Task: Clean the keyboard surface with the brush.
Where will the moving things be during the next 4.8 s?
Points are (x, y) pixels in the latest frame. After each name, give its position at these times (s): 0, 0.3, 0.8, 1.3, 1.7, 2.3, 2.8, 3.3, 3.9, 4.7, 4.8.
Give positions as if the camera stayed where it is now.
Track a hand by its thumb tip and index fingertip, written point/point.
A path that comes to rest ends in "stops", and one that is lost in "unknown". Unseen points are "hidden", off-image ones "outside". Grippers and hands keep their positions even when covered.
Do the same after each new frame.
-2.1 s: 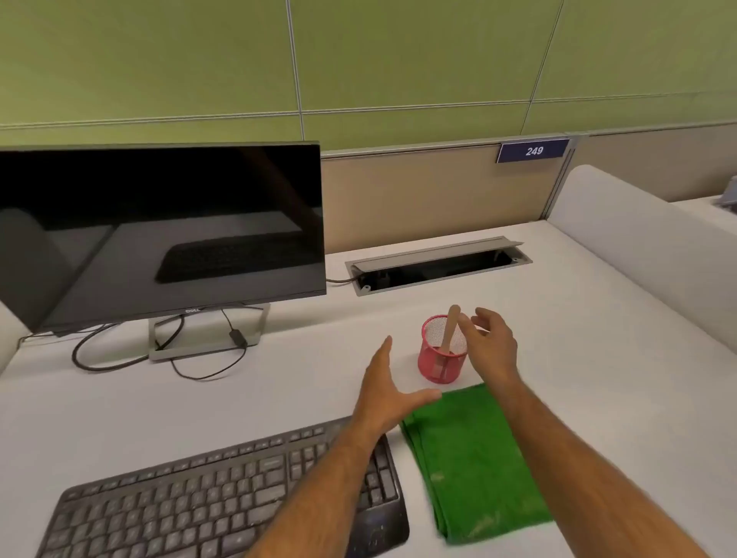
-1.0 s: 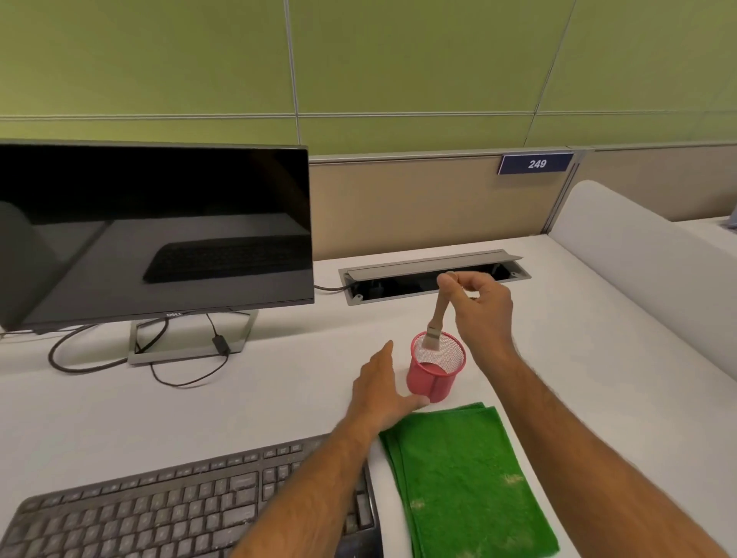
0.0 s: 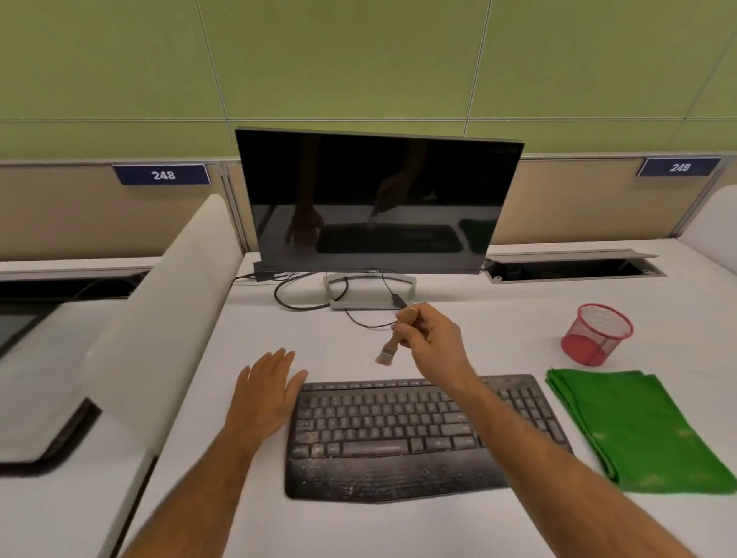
small wooden-handled brush: (395, 338) (344, 352) (317, 362) (308, 358) (300, 355) (292, 362) (289, 374) (304, 357) (315, 359) (294, 358) (296, 359)
left hand: (299, 374)/(289, 353) (266, 409)/(265, 381) (269, 406)/(264, 381) (269, 406)/(263, 378) (268, 407)/(263, 376) (267, 405)/(264, 375) (266, 407)/(263, 375) (265, 409)/(264, 375) (269, 406)/(264, 380) stops
right hand: (398, 326)/(396, 325) (351, 344)/(345, 341) (324, 351)/(316, 350) (315, 347)/(310, 345) (306, 344)/(301, 343) (298, 352)/(290, 350) (296, 366)/(285, 363) (311, 355)/(303, 353) (320, 353)/(313, 351) (298, 348)/(293, 347) (300, 349)/(295, 347)

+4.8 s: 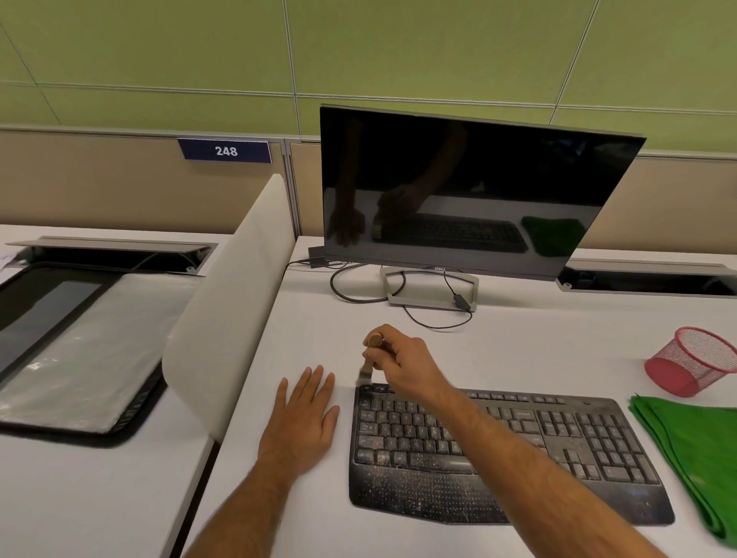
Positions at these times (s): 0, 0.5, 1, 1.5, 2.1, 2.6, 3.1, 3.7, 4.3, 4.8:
small wooden-handled brush: (370, 360) (371, 353) (406, 354) (410, 359) (408, 368) (400, 372) (391, 372) (374, 375) (381, 371) (395, 372)
right hand: (373, 349)/(368, 347) (373, 343)/(370, 341) (406, 347)/(401, 344) (411, 350)/(406, 346) (410, 360)/(405, 355) (404, 361)/(396, 356) (393, 364)/(387, 358) (378, 369)/(371, 362) (384, 363)/(378, 356) (399, 361)/(389, 357)

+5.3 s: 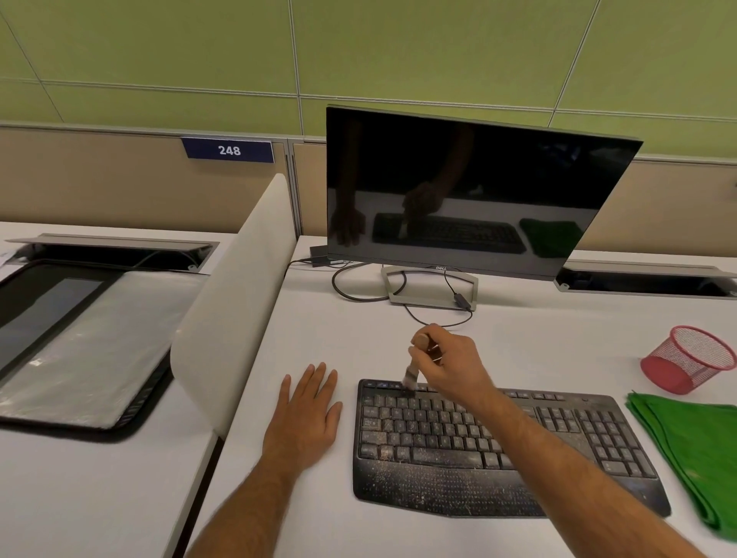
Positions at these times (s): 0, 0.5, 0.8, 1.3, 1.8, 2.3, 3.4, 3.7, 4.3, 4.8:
small wooden-handled brush: (416, 362) (420, 370) (422, 371) (413, 365) (405, 359) (394, 367) (406, 377) (423, 367) (431, 373) (432, 362)
right hand: (415, 347)/(418, 348) (425, 352)/(423, 371) (426, 353)/(425, 373) (415, 354)/(412, 373) (407, 348)/(401, 364) (395, 351)/(389, 366) (399, 372)/(399, 375) (418, 361)/(417, 367) (427, 364)/(426, 368) (427, 358)/(426, 363)

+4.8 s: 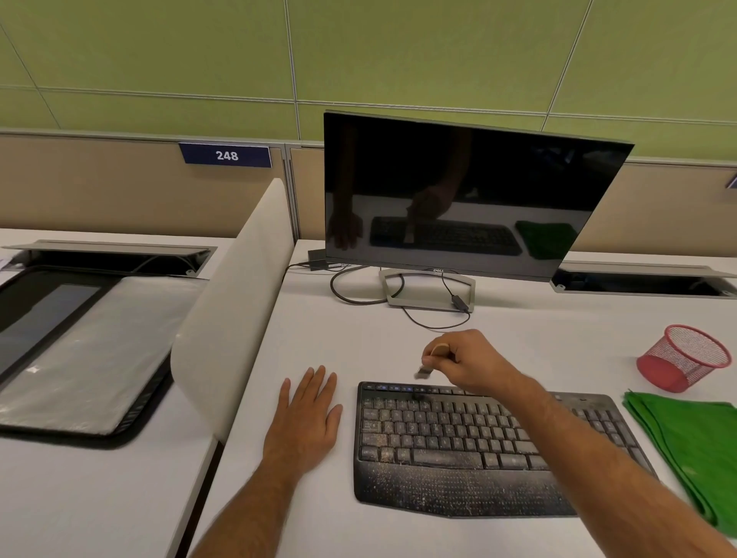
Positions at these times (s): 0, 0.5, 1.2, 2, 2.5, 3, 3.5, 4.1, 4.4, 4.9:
small wooden-handled brush: (431, 364) (432, 378) (439, 369) (445, 375) (447, 369) (437, 383) (420, 382) (418, 389) (415, 386) (409, 389)
left hand: (334, 408)/(328, 382) (334, 406)/(328, 379) (335, 406)/(329, 377) (334, 407)/(329, 380) (335, 405)/(329, 377) (335, 406)/(329, 380) (334, 408)/(329, 380) (335, 411)/(329, 377) (333, 419)/(323, 403) (336, 418)/(328, 379)
right hand: (426, 359)/(425, 365) (426, 369)/(426, 377) (433, 356)/(436, 371) (449, 357)/(458, 379) (452, 355)/(450, 375) (427, 376)/(429, 382) (415, 380)/(414, 385) (411, 385)/(412, 391) (410, 383)/(409, 389) (399, 386)/(400, 392)

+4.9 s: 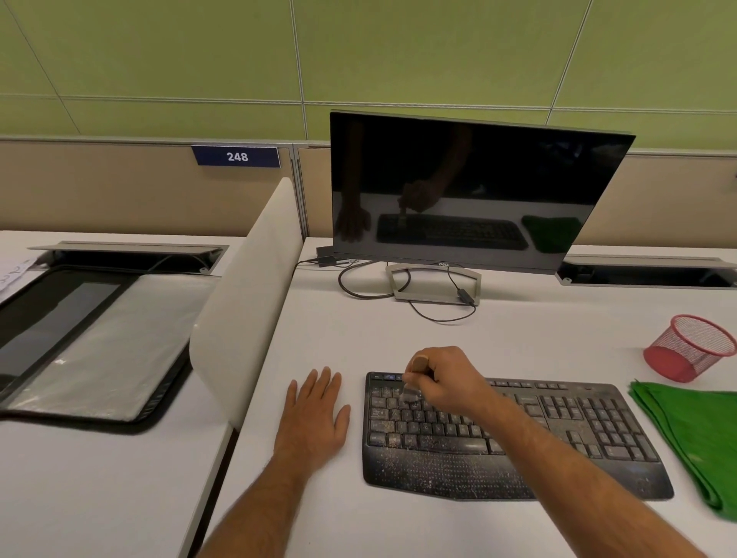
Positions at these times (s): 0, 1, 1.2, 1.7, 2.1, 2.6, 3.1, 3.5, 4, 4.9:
small wooden-handled brush: (415, 377) (394, 380) (390, 374) (376, 376) (373, 381) (387, 378) (393, 375) (388, 373) (401, 379) (432, 365)
right hand: (405, 374)/(406, 380) (388, 378)/(390, 382) (382, 375)/(386, 381) (369, 375)/(371, 378) (367, 381)/(365, 381) (381, 365)/(383, 373) (398, 365)/(391, 381) (388, 366)/(383, 374) (394, 375)/(395, 382) (433, 355)/(432, 372)

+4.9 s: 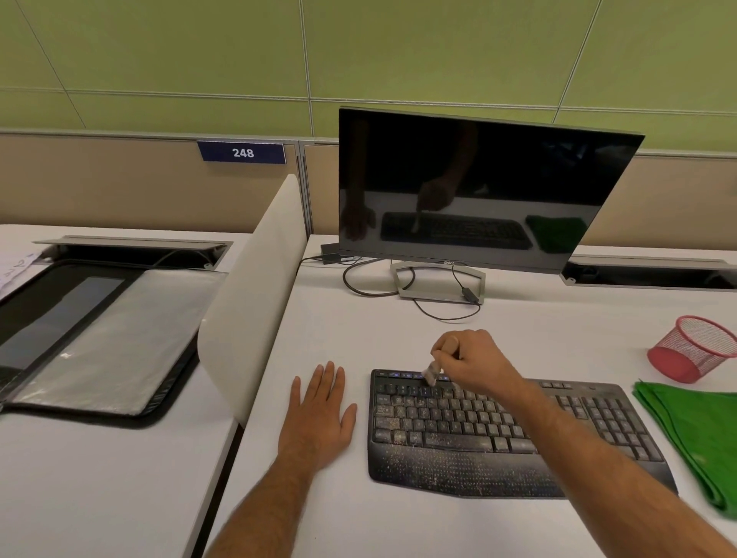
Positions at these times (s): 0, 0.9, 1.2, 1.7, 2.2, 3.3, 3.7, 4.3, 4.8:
small wooden-handled brush: (439, 362) (441, 373) (448, 368) (446, 375) (445, 382) (430, 377) (424, 365) (413, 368) (405, 367)
right hand: (440, 352)/(438, 370) (445, 360)/(443, 381) (451, 360)/(448, 378) (448, 364)/(444, 382) (442, 381)/(438, 386) (434, 366)/(428, 384) (426, 360)/(418, 377) (415, 361)/(406, 376) (408, 358)/(401, 375)

